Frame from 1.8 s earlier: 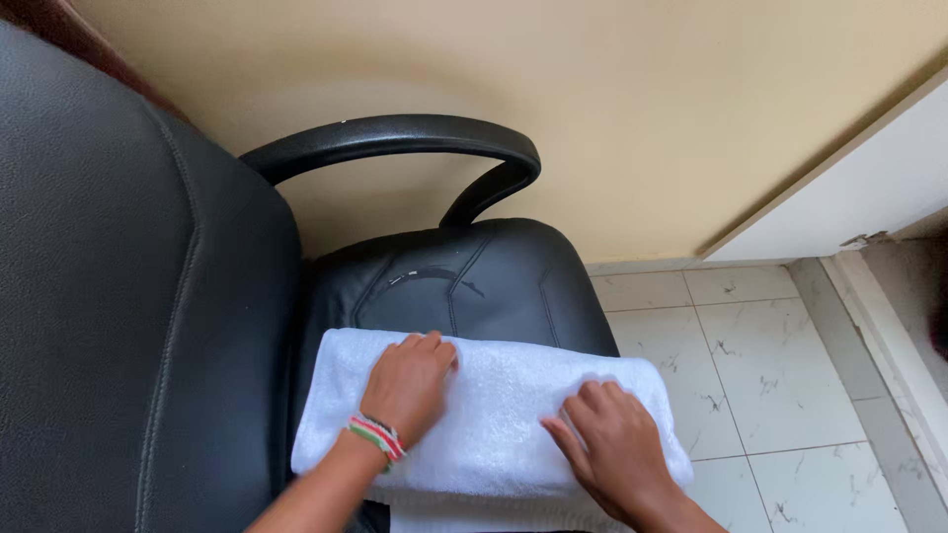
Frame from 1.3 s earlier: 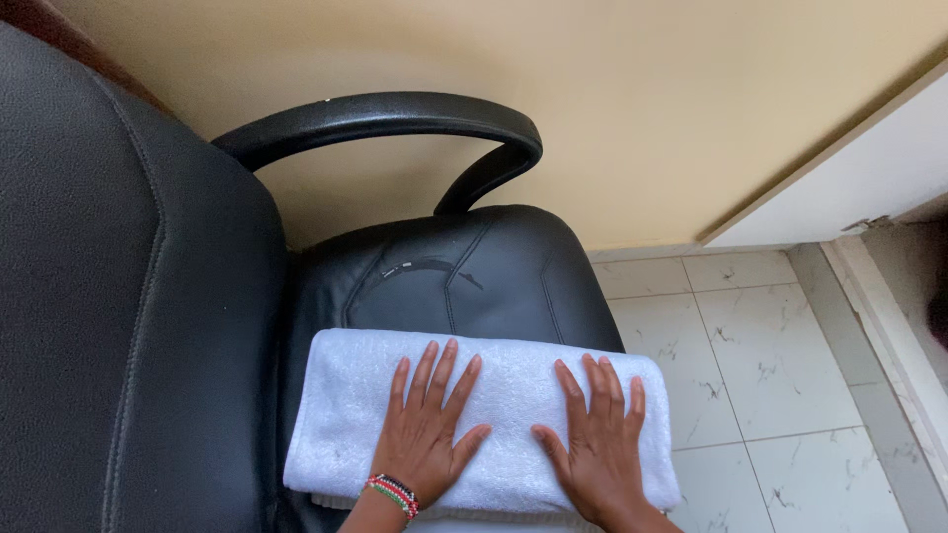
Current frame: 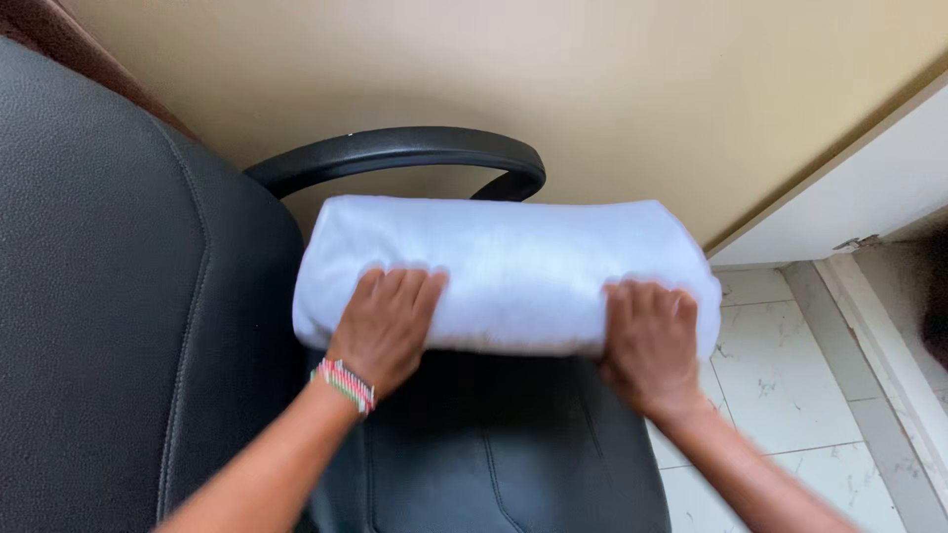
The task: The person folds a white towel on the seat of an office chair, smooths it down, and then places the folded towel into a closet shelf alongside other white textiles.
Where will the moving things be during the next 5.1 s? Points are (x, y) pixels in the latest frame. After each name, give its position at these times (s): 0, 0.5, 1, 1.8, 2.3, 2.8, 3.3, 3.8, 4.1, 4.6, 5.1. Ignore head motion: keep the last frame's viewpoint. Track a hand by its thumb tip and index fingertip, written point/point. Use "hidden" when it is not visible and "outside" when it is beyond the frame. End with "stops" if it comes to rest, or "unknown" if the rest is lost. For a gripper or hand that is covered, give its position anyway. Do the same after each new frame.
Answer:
white folded towel with flat hem: (507, 275) (490, 378) (497, 386) (511, 384) (503, 376) (454, 347) (445, 343) stops
left hand: (412, 327)/(436, 284) (445, 388)/(442, 360) (438, 405)/(459, 291) (477, 357)/(460, 298) (484, 368)/(458, 312) (402, 327)/(383, 284) (417, 331)/(393, 281) (413, 331)/(390, 282) (411, 335)/(393, 284) (407, 347)/(372, 311) (395, 373)/(358, 273)
right hand: (611, 337)/(615, 293) (578, 380)/(594, 361) (606, 387)/(589, 360) (633, 359)/(660, 322) (594, 397)/(633, 351) (524, 315)/(555, 276) (510, 302)/(525, 263) (504, 304)/(521, 264) (503, 312)/(522, 272) (520, 331)/(544, 296) (634, 348)/(630, 323)

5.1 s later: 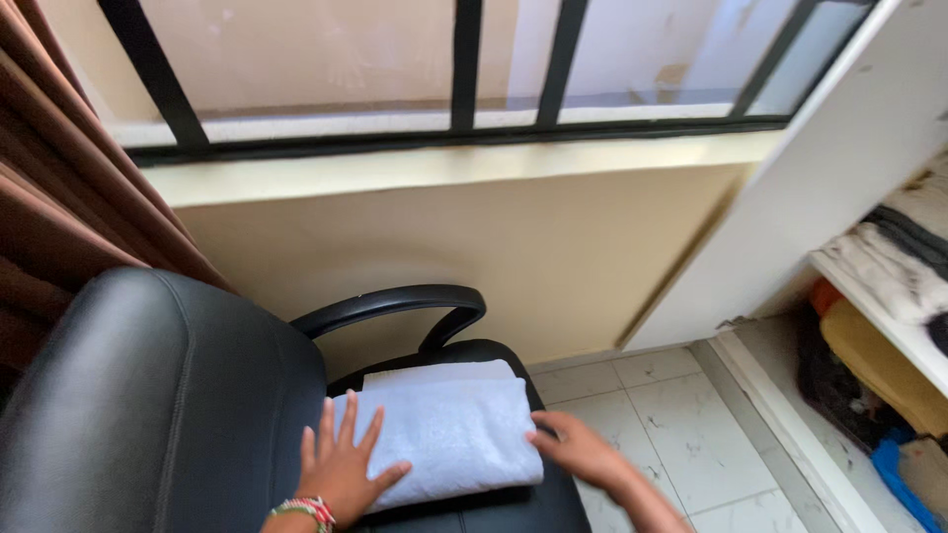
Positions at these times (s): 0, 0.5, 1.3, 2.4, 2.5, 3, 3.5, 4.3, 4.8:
left hand: (408, 466)/(380, 410) (542, 477)/(510, 369) outside outside outside outside outside outside outside/(935, 293)
right hand: (526, 434)/(530, 416) (853, 481)/(837, 450) outside outside outside outside outside outside outside

